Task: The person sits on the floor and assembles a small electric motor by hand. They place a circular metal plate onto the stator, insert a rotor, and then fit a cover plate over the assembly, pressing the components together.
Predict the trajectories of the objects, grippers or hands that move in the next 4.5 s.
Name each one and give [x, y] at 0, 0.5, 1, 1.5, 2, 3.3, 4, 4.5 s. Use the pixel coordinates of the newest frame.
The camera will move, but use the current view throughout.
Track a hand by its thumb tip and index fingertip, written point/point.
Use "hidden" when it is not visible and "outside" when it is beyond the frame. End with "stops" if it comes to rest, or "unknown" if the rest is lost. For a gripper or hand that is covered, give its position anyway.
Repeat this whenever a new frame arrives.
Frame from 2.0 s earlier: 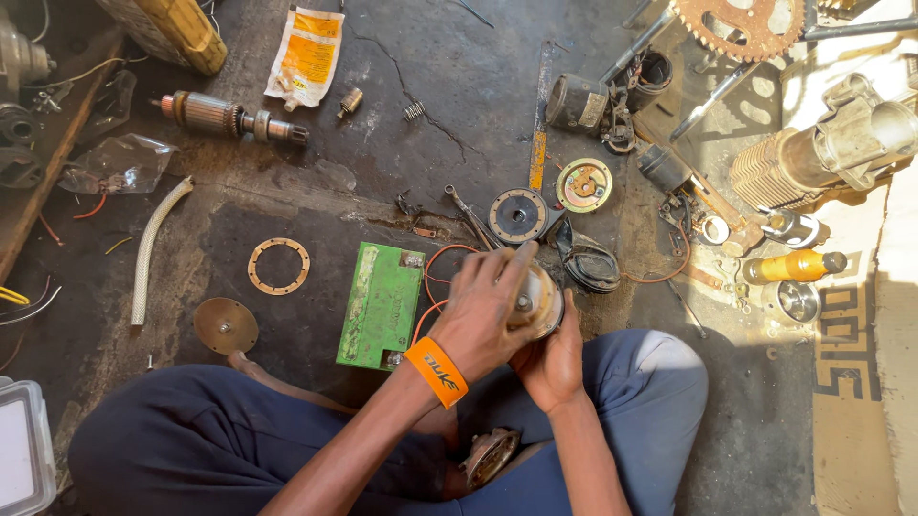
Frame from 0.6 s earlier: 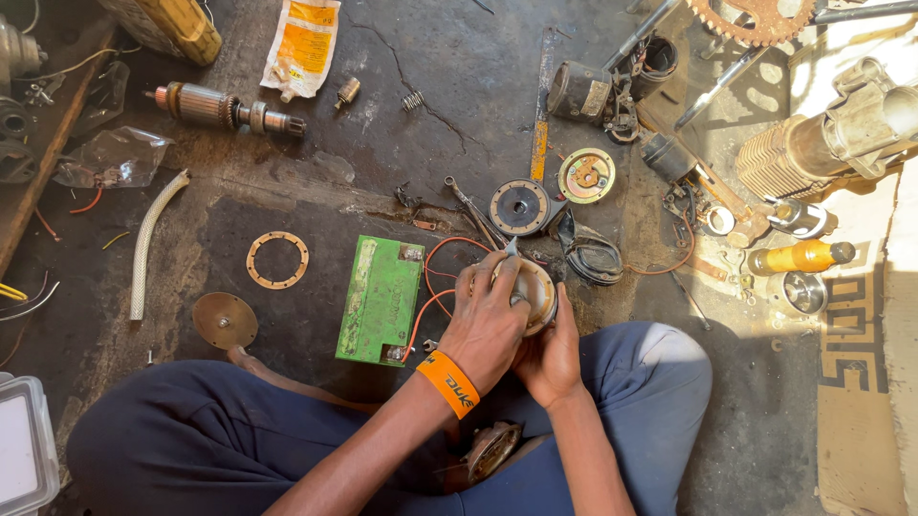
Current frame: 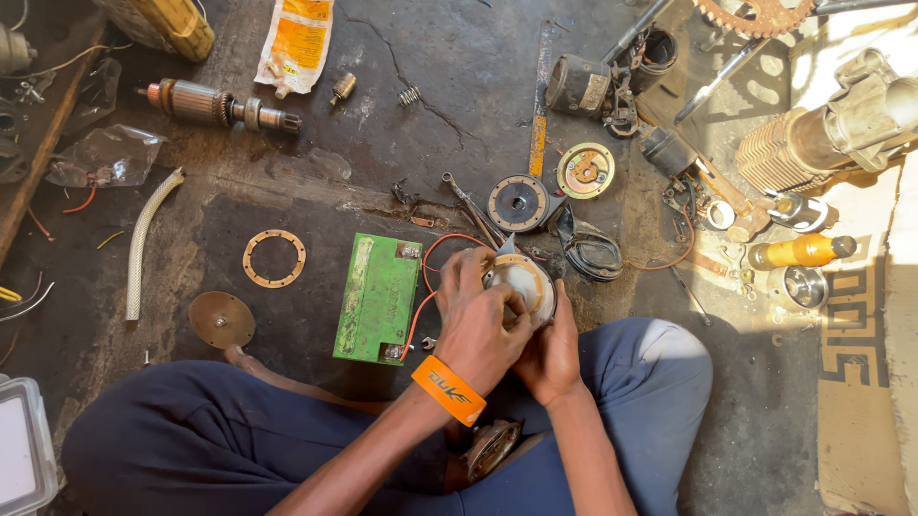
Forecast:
round motor housing with silver plate and gasket: [519, 290] [517, 295] [517, 295] [512, 303] [511, 310] [531, 305] [560, 288] [571, 287]
rusty round motor cover: [492, 447] [492, 447] [492, 447] [492, 447] [492, 447] [492, 447] [498, 422] [469, 289]
left hand: [525, 320]/[515, 307] [524, 334]/[518, 322] [524, 326]/[511, 303] [503, 278]/[490, 237] [515, 290]/[495, 242] [506, 308]/[507, 256] [489, 413]/[497, 401] [433, 271]/[485, 260]
right hand: [561, 286]/[513, 272] [559, 287]/[510, 280] [556, 286]/[510, 278] [555, 284]/[495, 286] [554, 284]/[496, 289] [573, 280]/[512, 281] [599, 280]/[538, 271] [625, 283]/[557, 268]

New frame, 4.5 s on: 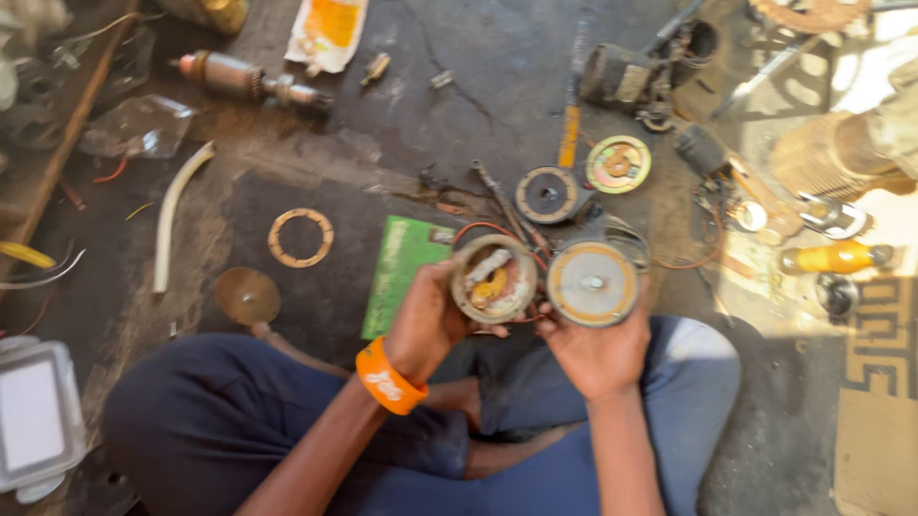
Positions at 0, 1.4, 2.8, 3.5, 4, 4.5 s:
round motor housing with silver plate and gasket: [592, 282] [538, 299] stops
rusty round motor cover: [495, 278] [504, 293] [521, 302] [527, 306] stops
left hand: [457, 259]/[509, 251] [514, 330]/[507, 260] [518, 347]/[517, 271] [516, 357]/[529, 279] [522, 357]/[534, 281] [533, 353]/[523, 272]
right hand: [648, 281]/[579, 263] [578, 309]/[542, 273] [561, 310]/[531, 274] [574, 307]/[533, 275] [582, 310]/[533, 273] [578, 315]/[538, 282]

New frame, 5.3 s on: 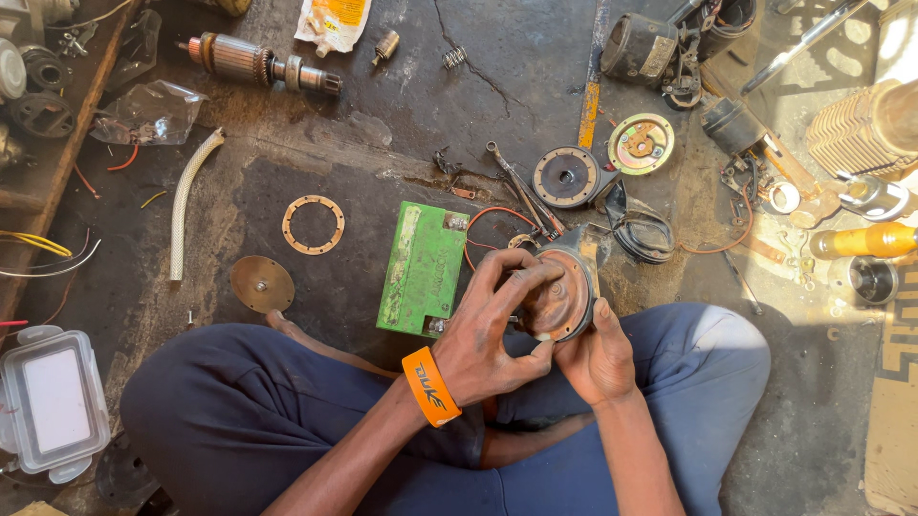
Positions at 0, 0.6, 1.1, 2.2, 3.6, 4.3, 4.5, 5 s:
round motor housing with silver plate and gasket: [565, 291] [568, 294] [579, 292] [567, 297] [549, 282] stops
left hand: [547, 346]/[552, 267] [539, 350]/[565, 277] [559, 344]/[575, 271] [529, 290]/[523, 261] [536, 308]/[540, 290] stops
right hand: [607, 302]/[558, 263] [615, 302]/[559, 263] [633, 289]/[571, 257] [612, 278]/[560, 274] [597, 283]/[540, 259] [598, 287]/[540, 261] [597, 290]/[539, 261] [597, 299]/[541, 262]

